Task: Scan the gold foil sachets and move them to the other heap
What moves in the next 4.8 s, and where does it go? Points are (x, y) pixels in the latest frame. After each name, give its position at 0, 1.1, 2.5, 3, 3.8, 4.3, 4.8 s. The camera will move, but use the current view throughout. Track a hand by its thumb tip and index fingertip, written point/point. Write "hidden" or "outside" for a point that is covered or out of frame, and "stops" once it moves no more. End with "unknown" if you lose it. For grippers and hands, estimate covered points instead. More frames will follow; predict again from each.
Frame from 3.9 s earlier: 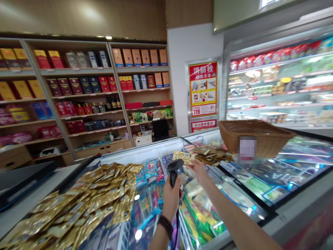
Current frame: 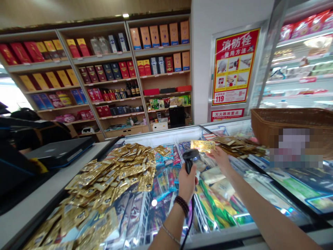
black barcode scanner: (190, 158) (193, 150) (136, 156) (157, 158) (182, 157) stops
gold foil sachet: (202, 147) (242, 139) hidden hidden hidden hidden hidden
gold foil sachet: (162, 150) (162, 150) (158, 150) (168, 150) (189, 151) (190, 151) (192, 150)
left hand: (199, 159)/(192, 169) (203, 152)/(196, 161) (141, 155)/(142, 166) (164, 159)/(160, 167) (190, 159)/(185, 169) stops
right hand: (206, 147)/(210, 148) (240, 136)/(246, 142) (162, 153)/(164, 149) unknown

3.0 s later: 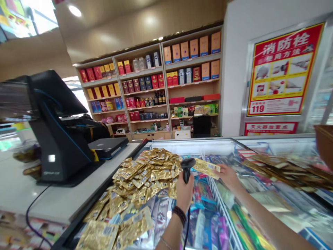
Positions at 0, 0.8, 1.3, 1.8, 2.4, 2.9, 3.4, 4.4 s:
black barcode scanner: (187, 167) (216, 171) (218, 172) (220, 172) (233, 168) (228, 169) (175, 160) (186, 168)
gold foil sachet: (198, 161) (226, 167) (226, 167) (229, 165) (302, 160) hidden hidden hidden
left hand: (195, 169)/(190, 177) (227, 175)/(219, 185) (229, 178)/(220, 188) (231, 176)/(221, 186) (252, 174)/(237, 183) (245, 174)/(232, 183) (183, 161)/(179, 171) (195, 168)/(189, 179)

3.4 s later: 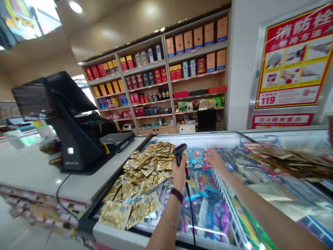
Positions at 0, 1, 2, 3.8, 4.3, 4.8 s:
black barcode scanner: (179, 152) (190, 160) (235, 163) (229, 161) (178, 153) (171, 160)
gold foil sachet: hidden hidden (237, 154) (282, 153) hidden hidden
left hand: (187, 153)/(183, 162) (198, 159)/(192, 169) (249, 169)/(238, 177) (241, 163)/(231, 173) (186, 153)/(182, 162) (177, 156)/(174, 167)

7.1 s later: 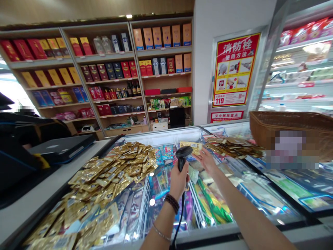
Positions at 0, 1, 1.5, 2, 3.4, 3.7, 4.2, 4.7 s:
black barcode scanner: (183, 155) (191, 153) (174, 152) (130, 158) (148, 159) (175, 153) (184, 155) (183, 155)
gold foil sachet: (191, 148) (235, 140) hidden hidden hidden hidden hidden hidden
gold foil sachet: hidden hidden hidden hidden (181, 154) (190, 148) (194, 147) (195, 146)
left hand: (190, 157)/(185, 165) (201, 154)/(194, 163) (183, 153)/(177, 162) (137, 154)/(136, 165) (156, 158)/(151, 168) (183, 154)/(177, 162) (192, 158)/(186, 165) (190, 157)/(184, 166)
right hand: (196, 147)/(198, 147) (239, 137)/(244, 137) (214, 143)/(216, 141) (151, 158)/(158, 159) (187, 155)/(191, 152) (194, 149)/(198, 149) (199, 146)/(202, 148) (201, 145)/(201, 147)

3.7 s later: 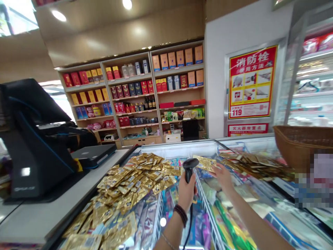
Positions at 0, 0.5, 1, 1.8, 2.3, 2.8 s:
black barcode scanner: (189, 167) (199, 170) (198, 170) (209, 167) (209, 172) (175, 162)
gold foil sachet: (205, 163) (210, 162) (211, 161) (243, 157) hidden hidden
left hand: (198, 169)/(192, 177) (207, 174)/(201, 181) (206, 173)/(200, 182) (219, 169)/(212, 178) (219, 175)/(212, 185) (182, 164)/(179, 173)
right hand: (210, 164)/(214, 164) (215, 162)/(218, 163) (217, 160)/(218, 163) (246, 156)/(253, 161) unknown

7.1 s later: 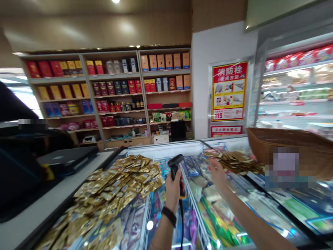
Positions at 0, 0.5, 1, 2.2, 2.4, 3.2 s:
black barcode scanner: (175, 164) (134, 169) (149, 170) (189, 169) stops
gold foil sachet: hidden (157, 180) (178, 173) (196, 163) stops
left hand: (181, 165)/(178, 175) (141, 164)/(139, 176) (156, 169)/(152, 181) (197, 171)/(192, 180) stops
right hand: (201, 161)/(203, 162) (152, 186)/(161, 179) (180, 170)/(185, 173) (200, 163)/(200, 161) (200, 164)/(201, 161) (199, 164)/(203, 167)

